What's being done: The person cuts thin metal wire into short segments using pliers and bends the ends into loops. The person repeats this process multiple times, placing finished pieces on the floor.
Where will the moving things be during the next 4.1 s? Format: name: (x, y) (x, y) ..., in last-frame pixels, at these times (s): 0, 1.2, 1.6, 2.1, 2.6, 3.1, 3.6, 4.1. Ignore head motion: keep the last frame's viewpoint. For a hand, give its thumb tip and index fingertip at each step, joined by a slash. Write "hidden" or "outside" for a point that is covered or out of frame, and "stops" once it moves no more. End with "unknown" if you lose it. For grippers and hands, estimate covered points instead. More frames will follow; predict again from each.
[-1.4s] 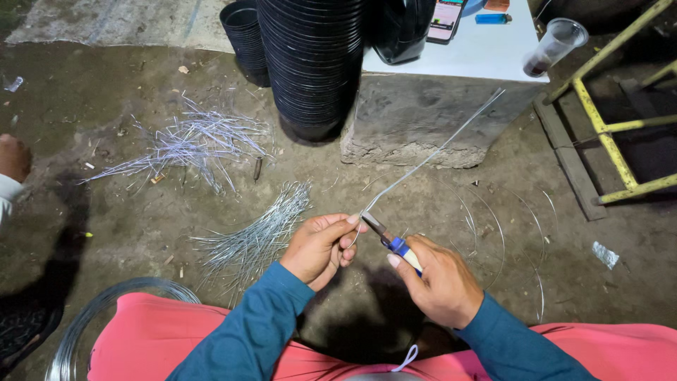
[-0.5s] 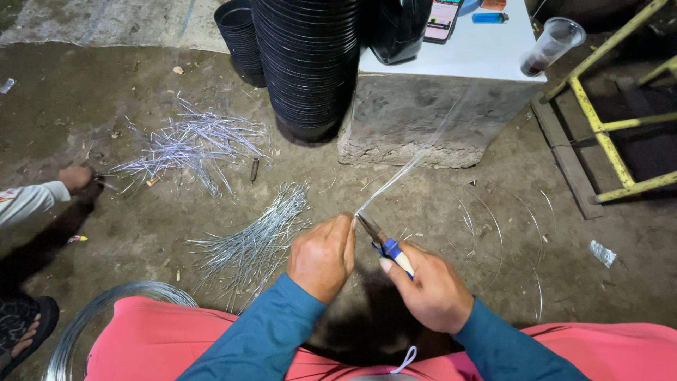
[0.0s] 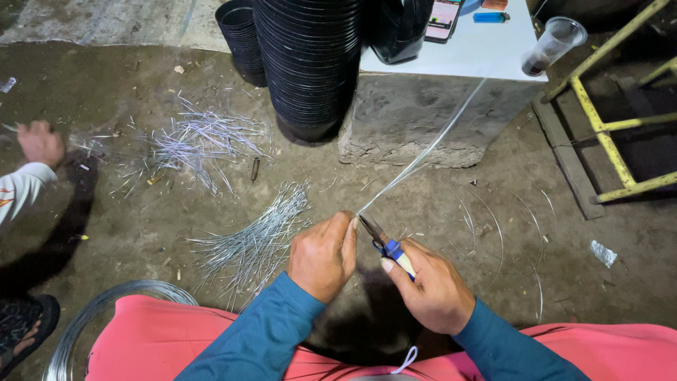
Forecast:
blue and cream handled pliers: (389, 248) (388, 251) (388, 252) (388, 246) (392, 262) (398, 264) (400, 265) (399, 245)
bunch of long thin wires: (410, 167) (406, 162) (407, 167) (397, 157) (412, 164) (428, 185) (418, 184) (400, 158)
left hand: (357, 225)/(350, 225) (349, 219)/(360, 228) (348, 221)/(358, 228) (347, 219)/(359, 228) (354, 221)/(363, 218) (357, 231)/(367, 227) (358, 233)/(365, 231) (347, 213)/(360, 215)
right hand: (388, 265)/(392, 257) (383, 266)/(387, 260) (383, 264)/(391, 260) (388, 264)/(382, 261) (408, 272)/(380, 269) (412, 273)/(393, 285) (411, 271)/(401, 294) (403, 260)/(398, 266)

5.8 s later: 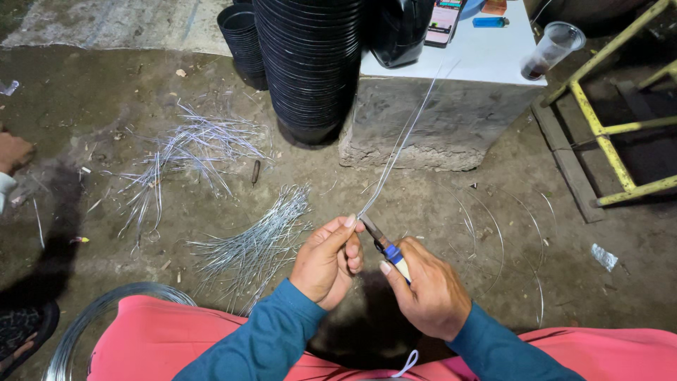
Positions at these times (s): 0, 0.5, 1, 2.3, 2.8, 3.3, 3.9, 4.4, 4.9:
blue and cream handled pliers: (390, 252) (391, 249) (409, 233) (384, 263) (396, 223) (396, 226) (400, 230) (404, 243) (418, 245)
bunch of long thin wires: (394, 157) (393, 155) (353, 136) hidden hidden hidden hidden hidden hidden
short wire offcuts: hidden hidden hidden (254, 138) (362, 185) (368, 194) (369, 197) (371, 218) (331, 168)
left hand: (348, 221)/(358, 230) (347, 221)/(359, 230) (373, 234)/(390, 231) (258, 153)/(266, 147) (351, 201)/(354, 196) (357, 212)/(362, 208) (359, 215)/(363, 213) (363, 224)/(366, 223) (310, 182)/(318, 176)
right hand: (385, 267)/(397, 262) (388, 264)/(390, 249) (384, 254)/(393, 252) (377, 283)/(374, 274) (394, 235)/(398, 227) (392, 238)/(399, 232) (396, 241)/(408, 238) (405, 255)/(404, 256) (425, 255)/(430, 250)

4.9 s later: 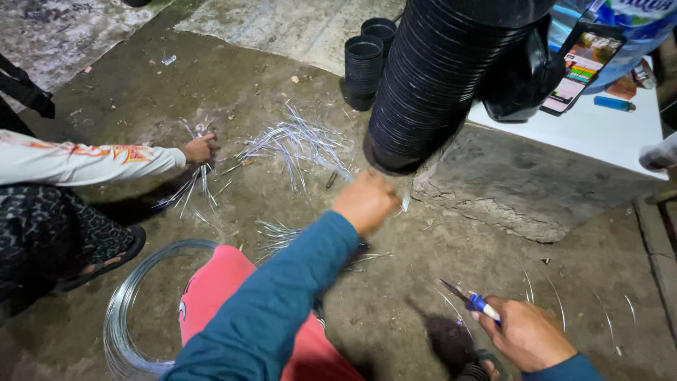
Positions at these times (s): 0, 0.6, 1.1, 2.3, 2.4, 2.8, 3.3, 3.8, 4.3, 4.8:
blue and cream handled pliers: (474, 303) (444, 317) hidden (422, 380) stops
short wire offcuts: (405, 201) (380, 189) (363, 182) stops
wire bundle with looped end: (365, 257) (365, 257) (365, 257) (365, 257) (365, 257) (378, 245) (451, 229) (481, 239) (490, 220) (503, 253)
single curved wire strand: (453, 308) (453, 308) (453, 308) (474, 299) (475, 286) (489, 272) (486, 227) (534, 196) (450, 206) hidden
left hand: (385, 207)/(393, 205) (333, 216)/(336, 209) (354, 240)/(362, 208) (364, 267)/(368, 263) (370, 272)/(373, 268) (368, 262)/(366, 262) (409, 210)/(406, 197) (428, 197)/(430, 187) (429, 208)/(436, 205) (439, 228)/(443, 229)
right hand: (479, 316)/(483, 313) (447, 329)/(453, 324) outside/(424, 377) (463, 300)/(454, 295) (467, 290)/(457, 286) (483, 280)/(475, 273) (531, 278)/(517, 262) (580, 267)/(568, 256) (463, 289)/(457, 283) (436, 294)/(433, 283)

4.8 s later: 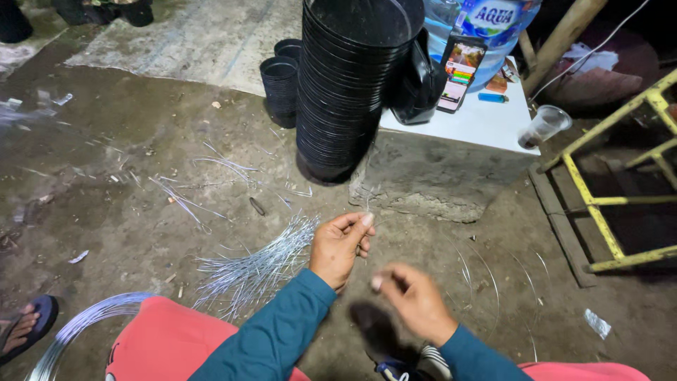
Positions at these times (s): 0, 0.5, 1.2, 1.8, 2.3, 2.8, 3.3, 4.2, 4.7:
wire bundle with looped end: (360, 222) (404, 259) (415, 263) (404, 252) (406, 253) (432, 241) (413, 247) (407, 265) (404, 266)
left hand: (368, 221)/(373, 221) (392, 268)/(406, 267) (400, 280)/(419, 277) (388, 267)/(405, 268) (390, 270)/(404, 274) (382, 274)/(390, 277) (398, 271)/(396, 235) (405, 276)/(405, 262) (396, 272)/(400, 263)
right hand: (376, 281)/(373, 272) (431, 231)/(420, 230) (461, 210)/(476, 190) (446, 212)/(459, 198) (452, 209)/(452, 204) (476, 214)/(470, 215) (435, 238)/(431, 238) (415, 260)/(411, 262) (414, 265)/(409, 267)

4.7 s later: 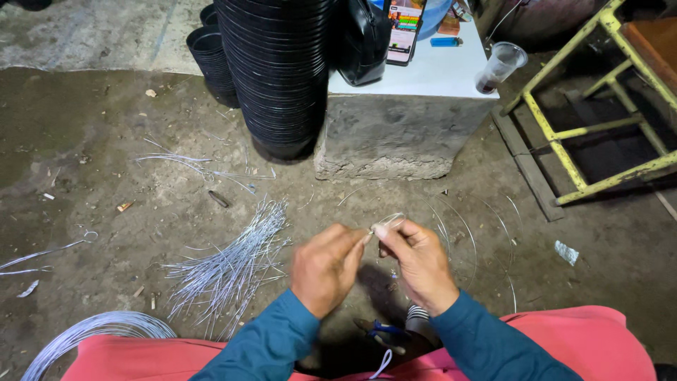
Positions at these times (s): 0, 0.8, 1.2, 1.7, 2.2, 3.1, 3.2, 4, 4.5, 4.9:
wire bundle with looped end: (369, 235) (376, 243) (374, 241) (373, 240) (374, 245) (358, 245) (360, 248) (379, 260) (363, 241) (378, 262)
left hand: (362, 243)/(365, 232) (368, 256)/(371, 242) (367, 254)/(368, 243) (368, 250)/(370, 242) (366, 254)/(370, 250) (355, 246)/(357, 242) (356, 251)/(355, 244) (369, 266)/(372, 259) (356, 248)/(356, 240) (369, 271)/(373, 261)
right hand: (381, 231)/(377, 233) (381, 241)/(379, 244) (381, 240)/(377, 245) (404, 237)/(391, 232) (397, 244)/(393, 242) (370, 266)/(366, 252) (373, 266)/(367, 253) (385, 249)/(380, 255) (379, 254)/(377, 245) (388, 252)/(383, 255)

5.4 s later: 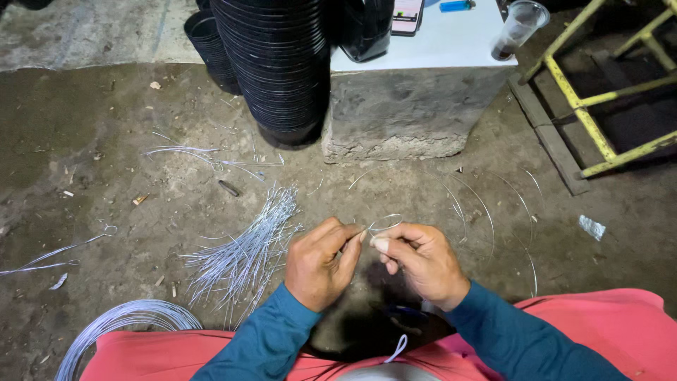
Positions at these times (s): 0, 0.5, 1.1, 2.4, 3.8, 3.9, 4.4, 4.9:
wire bundle with looped end: (367, 231) (379, 248) (365, 232) (382, 260) (372, 253) (368, 248) (370, 252) (378, 266)
left hand: (359, 238)/(359, 230) (371, 257)/(372, 248) (358, 239)/(356, 232) (371, 270)/(372, 262) (363, 262)/(361, 256) (359, 256)/(356, 252) (363, 256)/(358, 253) (370, 275)/(367, 271)
right hand: (381, 244)/(374, 243) (390, 238)/(390, 237) (376, 244)/(372, 245) (388, 250)/(392, 260) (391, 263)/(383, 253) (391, 267)/(385, 242) (382, 260)/(380, 248) (383, 259)/(387, 269)

